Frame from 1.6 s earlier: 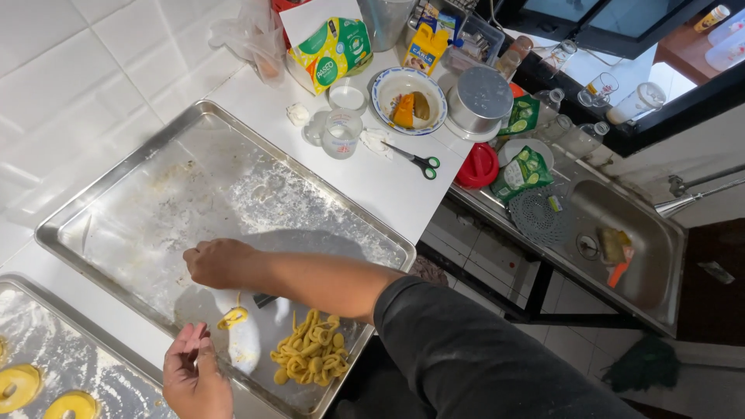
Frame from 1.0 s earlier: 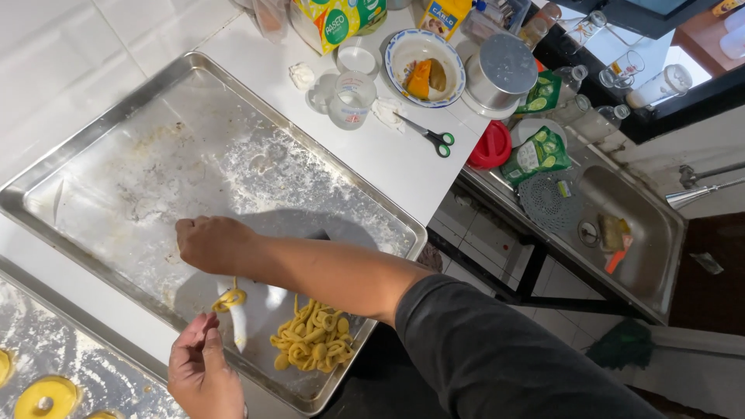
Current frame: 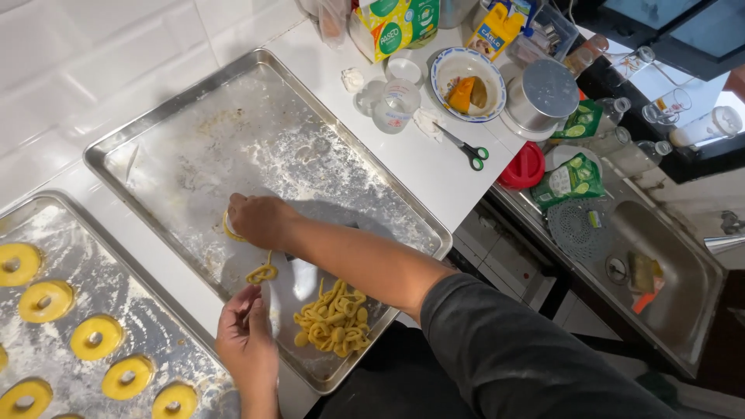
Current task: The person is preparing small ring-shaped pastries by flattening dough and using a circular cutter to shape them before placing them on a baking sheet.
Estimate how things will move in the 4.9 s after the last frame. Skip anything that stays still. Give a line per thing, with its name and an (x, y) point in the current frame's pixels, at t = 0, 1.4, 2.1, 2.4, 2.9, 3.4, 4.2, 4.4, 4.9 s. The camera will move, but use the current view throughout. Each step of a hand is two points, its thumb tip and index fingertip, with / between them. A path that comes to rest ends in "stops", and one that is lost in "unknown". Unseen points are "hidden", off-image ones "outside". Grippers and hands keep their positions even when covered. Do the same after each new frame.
metal ring cutter: (235, 221) (263, 236) (318, 243) (334, 238) (291, 285) (287, 295) (352, 221) (397, 240) (374, 198)
yellow dough ring: hidden (255, 241) (315, 248) (331, 245) hidden hidden (274, 297) (265, 318) (257, 400)
thin strip of dough: (262, 272) (260, 219) (274, 251) (277, 228) stops
left hand: (255, 302)/(253, 287) (276, 263)/(246, 248) (231, 246)/(217, 243) (253, 255)/(234, 237) (257, 263)/(293, 231) (266, 271)/(283, 258) (265, 292)/(261, 277) (257, 314)/(252, 298) (261, 396)/(250, 369)
right hand: (249, 222)/(244, 212) (269, 226)/(258, 237) (321, 232)/(309, 248) (341, 218)/(323, 232) (294, 305)/(285, 271) (284, 312)/(283, 277) (373, 219)/(361, 210) (403, 252)/(403, 215) (372, 199)/(367, 182)

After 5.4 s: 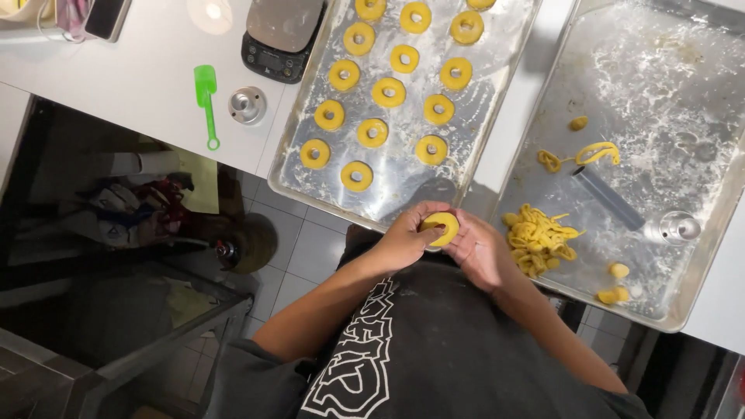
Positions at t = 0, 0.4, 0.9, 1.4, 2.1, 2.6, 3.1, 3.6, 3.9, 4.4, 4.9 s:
yellow dough ring: (439, 228) (408, 207) (413, 195) (409, 184) stops
cluster of small dough rounds: (615, 287) (615, 287) (615, 287) (615, 287) (615, 287) (615, 287) (615, 287) (615, 287) (615, 287) (615, 287) (601, 270)
left hand: (441, 227)/(444, 204) (395, 209)/(408, 176) (374, 197)/(384, 183) (291, 154)/(294, 132) (264, 175)/(269, 181) (274, 176)/(274, 179) (331, 157)/(377, 182) (437, 176)/(454, 182) (466, 185)/(479, 188) (456, 199)/(468, 201) (410, 205)/(420, 203)
right hand: (458, 214)/(444, 210) (422, 205)/(416, 202) (425, 202)/(440, 197) (407, 212)/(425, 201) (386, 230)/(387, 229) (403, 223)/(404, 225) (311, 219)/(345, 163) (502, 236)/(542, 202) (520, 227)/(532, 218) (556, 230)/(569, 219) (599, 274)/(609, 273)

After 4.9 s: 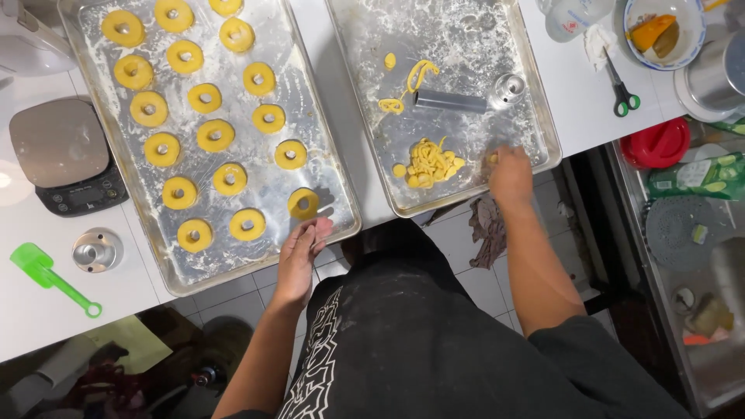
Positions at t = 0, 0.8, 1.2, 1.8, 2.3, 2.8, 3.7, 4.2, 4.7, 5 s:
pile of dough scraps: (431, 164) (431, 164) (430, 166) (433, 166) (436, 161) (439, 162) (439, 161) (447, 157) stops
lump of yellow dough: hidden hidden hidden hidden hidden (413, 185) (400, 188) (402, 189) (433, 179) (455, 167)
cluster of small dough rounds: (492, 159) (455, 159) hidden hidden hidden hidden hidden hidden hidden hidden
left hand: (311, 226)/(319, 217) (287, 244)/(298, 234) (312, 236)/(320, 226) (395, 188)/(405, 176) (415, 182)/(413, 173) (414, 191)/(408, 184) (403, 181)/(398, 174) (398, 175)/(407, 171) (415, 157)/(446, 149) (422, 151)/(449, 143)
right hand: (492, 164)/(498, 158) (445, 171)/(446, 156) (457, 176)/(449, 157) (455, 186)/(457, 166) (455, 158)/(461, 146) (468, 163)/(471, 158) (447, 172)/(446, 154) (435, 195)/(452, 186) (467, 164)/(455, 149) (446, 164)/(437, 152)

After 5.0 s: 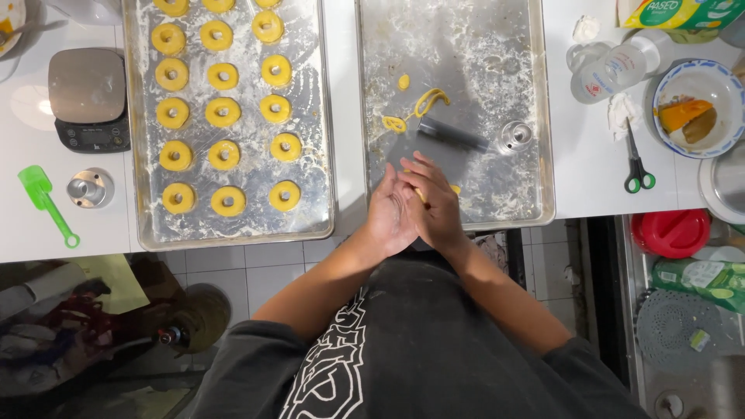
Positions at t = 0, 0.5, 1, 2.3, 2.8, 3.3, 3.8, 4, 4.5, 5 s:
gray cylindrical rolling pin: (453, 135) (453, 135) (453, 135) (453, 135) (453, 135) (453, 135) (453, 135) (453, 135) (452, 138) (516, 125)
thin strip of dough: (426, 102) (426, 102) (426, 102) (426, 102) (426, 102) (422, 106) (409, 122) (445, 180) hidden hidden
lump of yellow dough: (418, 194) (411, 196) (404, 198) (356, 208) (354, 201) (368, 200) (353, 220) (375, 209) (401, 151) (434, 133)
small oval dough piece: (403, 81) (403, 81) (403, 81) (403, 81) (383, 120) hidden hidden hidden hidden hidden
left hand: (393, 171)/(420, 170) (413, 189)/(437, 190) (405, 153)/(442, 154) (351, 175)/(365, 169) (323, 185)/(351, 176) (358, 181)/(368, 177) (351, 214)/(344, 206) (368, 196)/(374, 196) (415, 144)/(394, 130) (445, 129)/(433, 115)
right hand: (407, 188)/(401, 174) (415, 189)/(416, 143) (395, 213)/(396, 161) (445, 122)/(440, 115) (378, 125)/(381, 115) (418, 121)/(449, 79) (421, 125)/(412, 111) (459, 177)/(448, 169) (457, 156)/(457, 133) (515, 140)/(522, 121)

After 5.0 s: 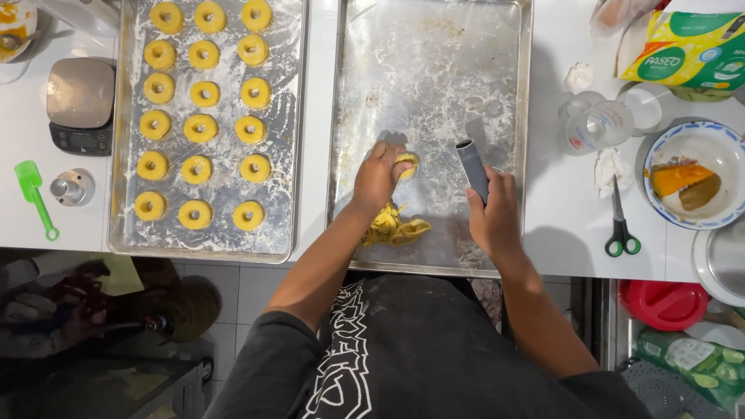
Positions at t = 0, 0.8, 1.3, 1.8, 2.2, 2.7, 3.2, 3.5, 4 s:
gray cylindrical rolling pin: (475, 172) (403, 165) (402, 157) (401, 144) (403, 171) (403, 137) (407, 141) (438, 121) (437, 129)
lump of yellow dough: (405, 165) (403, 165) (403, 165) (403, 165) (408, 170) (410, 150) (407, 157) (402, 154) (401, 156)
left hand: (413, 164)/(404, 148) (390, 158)/(385, 127) (398, 144)/(388, 121) (397, 122)/(382, 90) (395, 179)/(386, 145) (394, 153)/(378, 125) (398, 160)/(398, 161) (389, 172)/(396, 159) (399, 165)/(393, 155)
right hand: (473, 187)/(484, 167) (412, 174)/(407, 156) (414, 143)/(426, 116) (413, 122)/(433, 92) (408, 198)/(426, 162) (430, 148)/(425, 139) (429, 148)/(423, 145) (453, 131)/(450, 134) (404, 154)/(409, 134)

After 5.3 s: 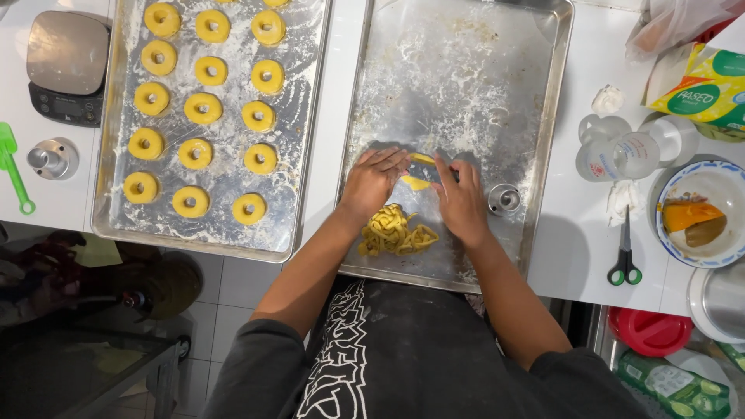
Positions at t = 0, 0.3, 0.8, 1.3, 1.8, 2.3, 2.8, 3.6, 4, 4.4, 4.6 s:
metal ring cutter: (504, 199) (504, 199) (504, 199) (504, 199) (493, 189) (437, 170) (417, 168) (413, 167) (407, 172) stops
gray cylindrical rolling pin: (423, 171) (419, 151) (419, 180) (446, 160) (435, 129) stops
left hand: (403, 170)/(405, 165) (405, 130)/(404, 124) (402, 182)/(402, 164) (402, 180)/(389, 145) (419, 197)/(417, 165) (407, 185)/(404, 160) (402, 184)/(397, 173) (374, 182)/(370, 170) (295, 243)/(285, 236) (260, 281)/(254, 276) (260, 284)/(254, 279)
right hand: (433, 184)/(437, 159) (439, 136)/(450, 119) (441, 201)/(440, 175) (458, 199)/(462, 171) (486, 190)/(510, 167) (431, 181)/(438, 151) (419, 175)/(420, 157) (416, 175)/(416, 155) (410, 177)/(417, 159) stops

